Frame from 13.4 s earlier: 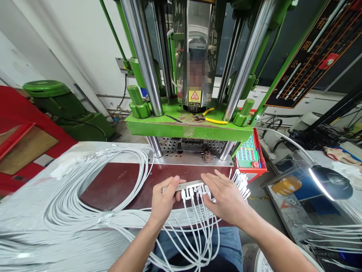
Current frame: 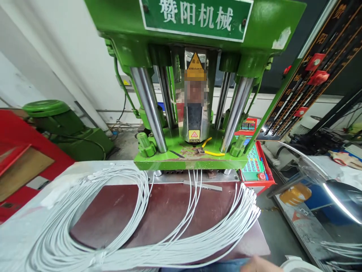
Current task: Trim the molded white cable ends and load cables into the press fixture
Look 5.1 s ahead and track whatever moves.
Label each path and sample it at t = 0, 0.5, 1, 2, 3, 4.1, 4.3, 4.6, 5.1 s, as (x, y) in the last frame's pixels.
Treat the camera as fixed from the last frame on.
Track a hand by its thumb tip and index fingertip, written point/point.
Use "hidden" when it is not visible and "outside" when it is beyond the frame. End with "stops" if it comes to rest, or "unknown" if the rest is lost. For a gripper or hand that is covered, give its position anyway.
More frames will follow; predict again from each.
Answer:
bunch of four white cables: (194, 195) (189, 199) (162, 177) (170, 180) (171, 179) (178, 178) stops
bunch of four white cables: hidden hidden hidden hidden hidden (163, 243) (162, 236) (158, 239) (173, 231)
right hand: (237, 265)/outside (190, 185)/(185, 201) (196, 186)/(197, 181) (193, 183)/(190, 173) (194, 180)/(186, 170) (174, 233)/(173, 229) (171, 249)/(176, 239) (170, 238)/(184, 249) (193, 233)/(196, 225)

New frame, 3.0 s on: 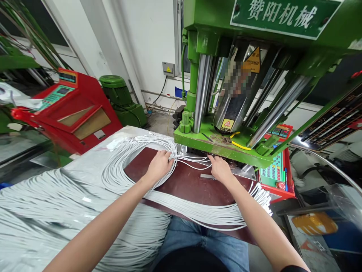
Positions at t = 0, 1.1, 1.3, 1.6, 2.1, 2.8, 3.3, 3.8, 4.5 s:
flat metal fixture bar: (213, 177) (213, 177) (213, 177) (213, 177) (213, 177) (213, 177) (216, 181) (215, 181) (221, 180)
bunch of four white cables: hidden (185, 199) (185, 194) (183, 195) (195, 193) (223, 238) (232, 215) (231, 213) (234, 211)
left hand: (173, 159)/(172, 155) (175, 196)/(172, 199) (174, 191)/(171, 194) (174, 201)/(171, 202) (178, 195)/(175, 199) (240, 224)/(237, 238) (236, 198)/(240, 204) (229, 192)/(236, 200) (237, 197)/(236, 203)
right hand: (215, 165)/(209, 155) (195, 195)/(193, 193) (190, 206)/(193, 202) (193, 197)/(201, 209) (212, 199)/(213, 197) (217, 199)/(219, 203) (228, 176)/(214, 188) (227, 174)/(214, 184) (239, 174)/(225, 177)

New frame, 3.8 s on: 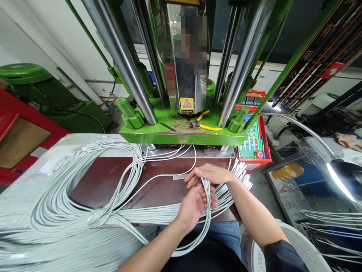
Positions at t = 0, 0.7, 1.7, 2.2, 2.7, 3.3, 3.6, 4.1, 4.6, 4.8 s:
flat metal fixture bar: (188, 176) (192, 176) (190, 176) (194, 176) (198, 165) (193, 169) (192, 171) stops
bunch of four white cables: (208, 208) (211, 205) (198, 211) (198, 212) (202, 212) stops
left hand: (204, 184)/(213, 191) (213, 189)/(213, 194) (202, 189)/(204, 198) (204, 189)/(204, 202) (208, 191)/(208, 200) (209, 190)/(208, 197) (210, 189)/(208, 197) (208, 186)/(206, 192) (206, 185)/(204, 191) (206, 184)/(204, 189)
right hand: (195, 169)/(185, 181) (207, 166)/(196, 171) (192, 179)/(193, 174) (197, 180)/(193, 175) (203, 166)/(196, 163) (198, 171)/(191, 167) stops

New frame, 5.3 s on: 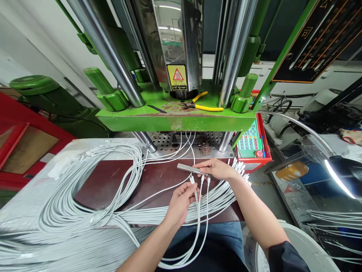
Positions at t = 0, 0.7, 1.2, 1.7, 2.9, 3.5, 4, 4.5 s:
flat metal fixture bar: (195, 170) (194, 172) (197, 169) (196, 171) (192, 190) (193, 178) stops
bunch of four white cables: (176, 154) (176, 154) (176, 154) (176, 154) (179, 151) (184, 152) (179, 150) (179, 165)
bunch of four white cables: (201, 209) (198, 210) (201, 207) (198, 209) (205, 217) (205, 205) stops
left hand: (198, 183)/(198, 188) (197, 183)/(197, 187) (194, 183)/(193, 186) (192, 183)/(192, 185) (191, 157)/(185, 149) (193, 142)/(197, 143) (191, 142)/(194, 143) (190, 162)/(194, 164)
right hand: (199, 171)/(192, 168) (198, 172)/(191, 170) (200, 170)/(193, 168) (199, 171)/(192, 169) (204, 188)/(198, 189) (204, 148)/(200, 149) unknown

